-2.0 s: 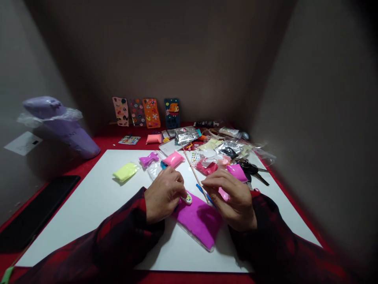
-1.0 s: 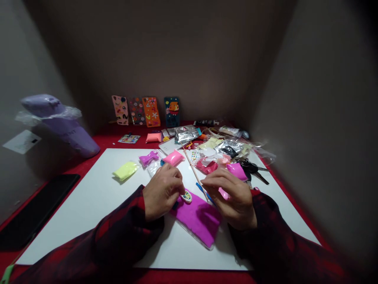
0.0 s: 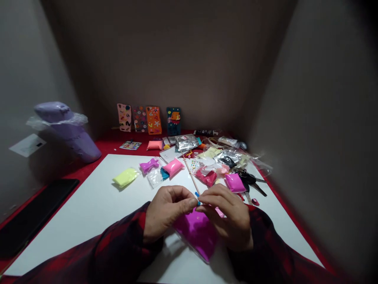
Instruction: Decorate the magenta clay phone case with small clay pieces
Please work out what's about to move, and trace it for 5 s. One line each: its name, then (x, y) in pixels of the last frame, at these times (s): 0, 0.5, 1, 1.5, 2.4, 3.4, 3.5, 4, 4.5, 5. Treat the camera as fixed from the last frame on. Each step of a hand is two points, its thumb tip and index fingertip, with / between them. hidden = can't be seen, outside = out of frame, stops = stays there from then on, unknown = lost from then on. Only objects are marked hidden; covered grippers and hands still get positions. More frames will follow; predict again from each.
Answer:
left hand: (201, 199)/(194, 209) (198, 196)/(193, 206) (193, 187)/(187, 197) (188, 199)/(188, 205) (188, 198)/(189, 202) (194, 202)/(193, 210) (194, 200)/(192, 207) (195, 196)/(191, 203) (190, 199)/(188, 203) (187, 195)/(186, 202)

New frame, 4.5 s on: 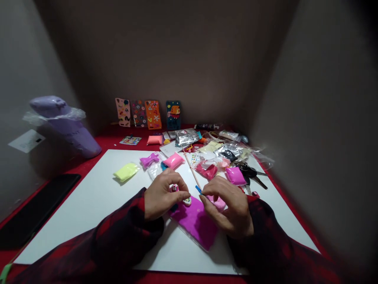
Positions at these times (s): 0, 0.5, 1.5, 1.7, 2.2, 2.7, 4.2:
left hand: (190, 192)/(188, 196) (187, 188)/(186, 195) (175, 193)/(187, 199) (175, 193)/(188, 198) (176, 191)/(185, 198) (198, 194)/(196, 202) (190, 190)/(189, 195)

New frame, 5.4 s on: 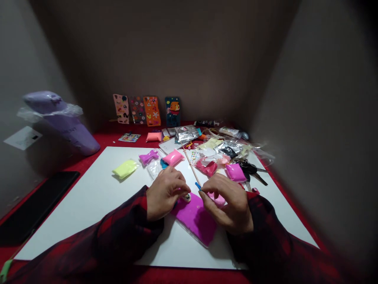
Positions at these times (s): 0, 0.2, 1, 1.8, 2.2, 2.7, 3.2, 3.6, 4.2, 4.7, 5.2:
left hand: (186, 190)/(191, 196) (178, 191)/(187, 199) (176, 193)/(190, 200) (177, 192)/(190, 200) (177, 193)/(190, 202) (178, 194)/(190, 202) (184, 189)/(192, 193) (195, 191)/(194, 198) (185, 184)/(185, 192) (189, 187)/(185, 192) (189, 181)/(184, 194)
right hand: (204, 193)/(203, 196) (204, 193)/(204, 197) (204, 193)/(204, 197) (204, 193)/(204, 197) (205, 192)/(204, 197) (205, 193)/(204, 197) (203, 193)/(199, 194) (202, 193)/(195, 195) (204, 194)/(204, 197) stops

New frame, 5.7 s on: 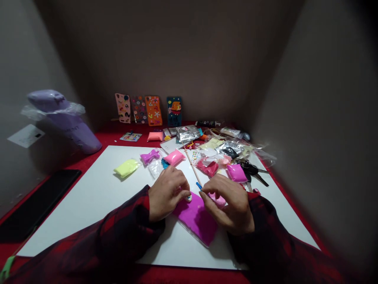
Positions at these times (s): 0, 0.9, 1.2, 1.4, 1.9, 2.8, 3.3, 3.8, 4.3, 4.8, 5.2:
left hand: (190, 189)/(187, 195) (178, 193)/(191, 200) (179, 191)/(189, 198) (179, 192)/(190, 199) (178, 191)/(188, 198) (179, 190)/(188, 196) (200, 192)/(196, 200) (197, 188)/(196, 200) (194, 185)/(191, 191) (191, 183)/(187, 191) (191, 189)/(189, 195)
right hand: (205, 193)/(204, 198) (205, 193)/(203, 197) (205, 193)/(203, 197) (205, 193)/(203, 197) (205, 194)/(203, 197) (205, 194)/(204, 197) (202, 195)/(195, 196) (201, 194)/(195, 197) (204, 195)/(203, 200) stops

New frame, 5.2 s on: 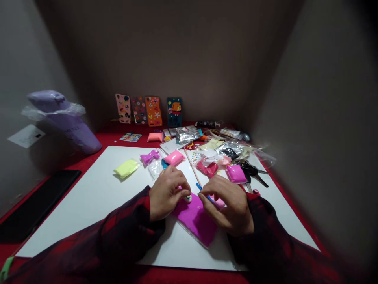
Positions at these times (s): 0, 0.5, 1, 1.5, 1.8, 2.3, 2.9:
thin wooden stick: (195, 174) (195, 174) (195, 174) (195, 174) (195, 174) (195, 174) (176, 167)
left hand: (191, 189)/(189, 196) (188, 190)/(192, 195) (178, 191)/(188, 200) (201, 196)/(198, 202) (178, 163)/(174, 170) (167, 155)/(166, 164) (172, 157)/(175, 165)
right hand: (204, 195)/(202, 200) (203, 195)/(202, 199) (204, 195)/(202, 199) (202, 198)/(195, 198) (207, 175)/(204, 178) (206, 176)/(203, 175) (193, 194)/(193, 192)

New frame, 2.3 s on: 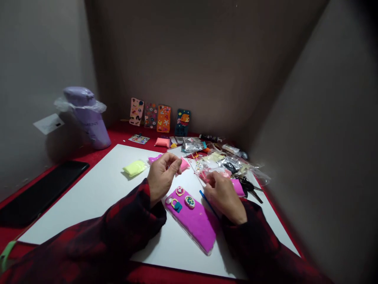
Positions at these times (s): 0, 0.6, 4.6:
thin wooden stick: (197, 177) (187, 172) (206, 200)
left hand: (183, 159)/(180, 167) (187, 162)/(187, 170) (181, 171)/(181, 174)
right hand: (210, 184)/(207, 183) (201, 197)/(201, 196) (229, 211)/(220, 204)

